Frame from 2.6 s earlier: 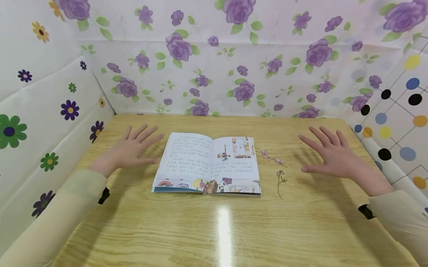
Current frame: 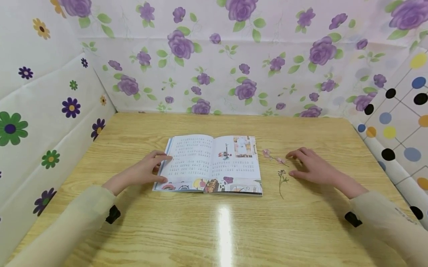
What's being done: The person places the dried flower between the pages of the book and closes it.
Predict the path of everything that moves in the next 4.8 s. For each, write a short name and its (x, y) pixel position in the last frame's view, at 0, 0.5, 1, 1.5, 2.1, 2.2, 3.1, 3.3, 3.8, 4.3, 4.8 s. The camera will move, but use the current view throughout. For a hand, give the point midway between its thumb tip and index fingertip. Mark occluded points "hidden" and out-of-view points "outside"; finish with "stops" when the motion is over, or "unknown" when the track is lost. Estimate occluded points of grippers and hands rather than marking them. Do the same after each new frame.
pink dried flower sprig: (274, 157) (274, 157) (274, 157) (274, 159) (273, 160) (273, 161) (271, 156) (268, 155) (249, 147) (230, 150) (222, 155)
right hand: (283, 164) (284, 164) (284, 164) (284, 163) (285, 162) (284, 163) (283, 157) (279, 154) (263, 145) (242, 147) (234, 152)

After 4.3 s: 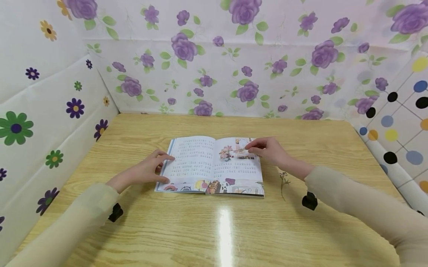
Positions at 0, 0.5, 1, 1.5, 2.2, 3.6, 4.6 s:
pink dried flower sprig: (232, 151) (224, 156) stops
right hand: (244, 149) (236, 153) (236, 155) (237, 155) (235, 156) (234, 158) (247, 161)

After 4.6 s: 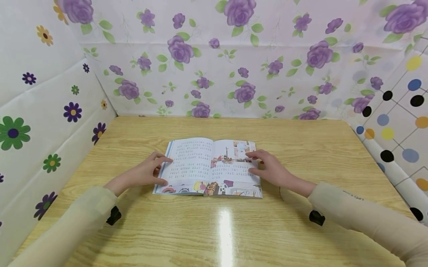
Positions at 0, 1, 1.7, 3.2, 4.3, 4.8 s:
right hand: (244, 162) (248, 149) (248, 149) (251, 149) (246, 137) (231, 131)

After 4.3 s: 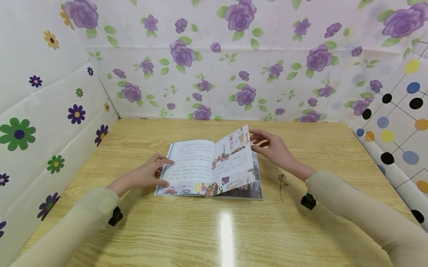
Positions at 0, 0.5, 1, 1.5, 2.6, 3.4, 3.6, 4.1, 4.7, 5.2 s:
right hand: (246, 138) (232, 133) (211, 128) (188, 129) (171, 151) (172, 154) stops

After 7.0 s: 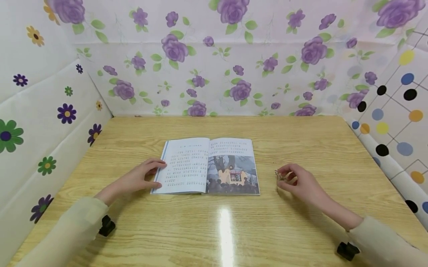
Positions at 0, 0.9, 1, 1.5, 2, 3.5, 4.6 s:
purple dried flower with thin green stem: (278, 179) (275, 176) (274, 175) (274, 172) (274, 171) (276, 171) (273, 169)
right hand: (273, 177) (273, 182) (273, 181) (276, 175) (279, 178) (285, 174) (284, 174)

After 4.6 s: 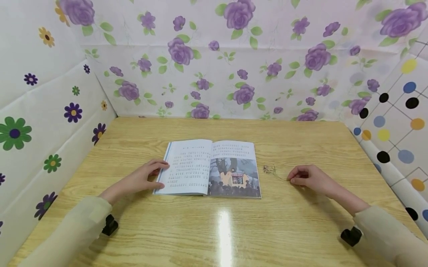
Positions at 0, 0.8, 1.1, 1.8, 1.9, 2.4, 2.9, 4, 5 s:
purple dried flower with thin green stem: (274, 173) (275, 172) (274, 168) (265, 155) (262, 154) (242, 148) (227, 151) (221, 161) (222, 161)
right hand: (285, 178) (284, 178) (284, 173) (276, 160) (273, 159) (253, 152) (237, 155) (229, 164) (231, 165)

